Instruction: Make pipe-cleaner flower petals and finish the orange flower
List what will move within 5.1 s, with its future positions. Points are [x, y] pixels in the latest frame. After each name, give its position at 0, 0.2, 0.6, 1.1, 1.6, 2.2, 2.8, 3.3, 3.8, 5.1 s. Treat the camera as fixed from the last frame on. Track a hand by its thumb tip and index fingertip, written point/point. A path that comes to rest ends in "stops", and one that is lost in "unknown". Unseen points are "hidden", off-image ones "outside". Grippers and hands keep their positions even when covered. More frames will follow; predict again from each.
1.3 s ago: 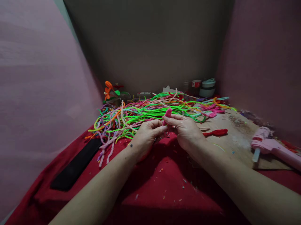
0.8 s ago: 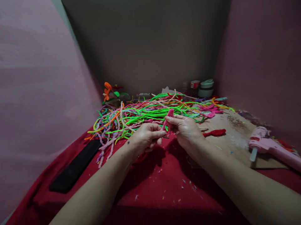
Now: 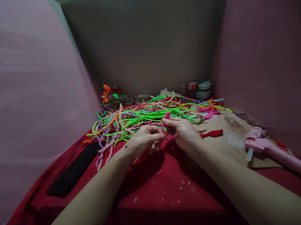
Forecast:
pink pipe-cleaner petal: [166, 119] [165, 120] [162, 120] [161, 121] [162, 121] [163, 124] [165, 128] [163, 123] [164, 122] [162, 125]
left hand: [166, 136]/[163, 140] [164, 133]/[161, 134] [159, 123]/[156, 124] [160, 125]/[157, 126] [161, 128]/[158, 128] [161, 132]/[162, 132] [165, 137]/[166, 139] [163, 128]/[160, 129] [164, 131]/[160, 127] [161, 140]/[162, 136]
right hand: [163, 121]/[165, 121] [166, 120]/[168, 123] [163, 124]/[164, 127] [162, 127]/[163, 130] [161, 128]/[165, 130] [162, 129]/[162, 132] [163, 133]/[164, 133] [160, 125]/[160, 127] [161, 125]/[163, 125] [162, 127]/[163, 129]

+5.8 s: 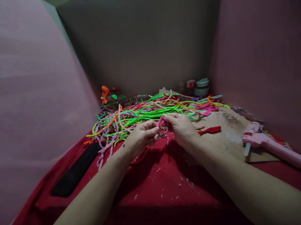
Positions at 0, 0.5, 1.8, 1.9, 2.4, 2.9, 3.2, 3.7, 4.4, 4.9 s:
pink pipe-cleaner petal: [161, 123] [161, 124] [153, 119] [153, 118] [155, 119] [155, 118] [155, 118] [162, 123] [161, 123] [153, 124]
left hand: [162, 129]/[159, 131] [161, 125]/[158, 130] [153, 125]/[153, 127] [154, 125]/[153, 127] [155, 127]/[156, 125] [158, 125]/[157, 121] [159, 124]/[158, 124] [160, 128]/[160, 133] [162, 129]/[161, 132] [152, 120]/[152, 120]
right hand: [162, 115]/[163, 122] [161, 117]/[161, 125] [156, 121]/[161, 125] [158, 117]/[162, 120] [159, 116]/[161, 120] [158, 118]/[161, 122] [156, 121]/[158, 126] [161, 114]/[163, 120] [159, 116]/[161, 122] [151, 124]/[157, 135]

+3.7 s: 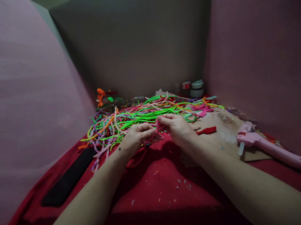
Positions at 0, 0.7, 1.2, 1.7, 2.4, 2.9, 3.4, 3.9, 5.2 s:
pink pipe-cleaner petal: [159, 125] [158, 125] [150, 126] [150, 129] [148, 130] [151, 129] [151, 124] [152, 124] [152, 131]
left hand: [157, 131]/[157, 135] [159, 132]/[158, 134] [148, 123]/[148, 122] [150, 127]/[151, 128] [149, 123]/[146, 129] [152, 126]/[151, 128] [150, 123]/[151, 124] [151, 132]/[154, 134] [152, 125]/[150, 129]
right hand: [157, 117]/[159, 123] [155, 119]/[157, 124] [147, 127]/[153, 137] [148, 133]/[153, 140] [148, 133]/[152, 140] [151, 134]/[154, 141] [152, 127]/[155, 131] [154, 127]/[154, 133] [152, 135]/[155, 140]

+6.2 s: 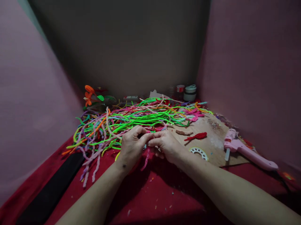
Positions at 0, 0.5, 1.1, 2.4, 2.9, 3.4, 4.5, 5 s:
pink pipe-cleaner petal: [149, 144] [151, 134] [154, 128] [153, 130] [155, 130] [153, 131] [155, 127] [155, 126]
left hand: [151, 133]/[148, 137] [147, 135]/[146, 140] [154, 137]/[152, 140] [151, 136]/[149, 142] [150, 137]/[152, 137] [151, 137]/[150, 146] [153, 136]/[151, 146] [151, 132]/[149, 131]
right hand: [148, 145]/[150, 147] [150, 135]/[155, 142] [153, 130]/[157, 136] [151, 134]/[152, 135] [152, 134]/[154, 138] [151, 135]/[151, 138] [152, 131]/[152, 133] [151, 130]/[154, 134]

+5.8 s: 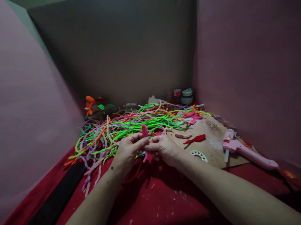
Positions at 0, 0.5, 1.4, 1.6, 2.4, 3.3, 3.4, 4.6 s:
pink pipe-cleaner petal: [145, 133] [152, 136] [142, 122] hidden hidden hidden hidden hidden
left hand: [148, 140]/[149, 141] [152, 144]/[148, 149] [143, 128]/[141, 132] [166, 117]/[162, 121] [165, 110]/[162, 113] [135, 134]/[136, 136] [134, 134]/[135, 136] [104, 122]/[108, 121]
right hand: [143, 148]/[149, 151] [148, 139]/[147, 141] [155, 131]/[153, 142] [145, 148]/[146, 155] [145, 151]/[141, 150] [141, 160]/[143, 164] [141, 160]/[143, 164] [143, 155]/[141, 158]

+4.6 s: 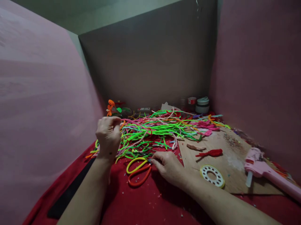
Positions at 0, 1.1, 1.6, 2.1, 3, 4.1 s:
long pink pipe cleaner: hidden hidden [167, 115] [169, 109] [169, 118] [159, 129]
left hand: [122, 124]/[125, 124] [161, 117]/[162, 116] [164, 116]/[162, 117] [164, 114]/[163, 114] [155, 126]/[156, 121] [139, 130]/[140, 129]
right hand: [152, 160]/[151, 164] [151, 162]/[151, 165] [151, 161]/[151, 164] [164, 135]/[164, 128] [194, 115]/[190, 121] [178, 123]/[177, 124]

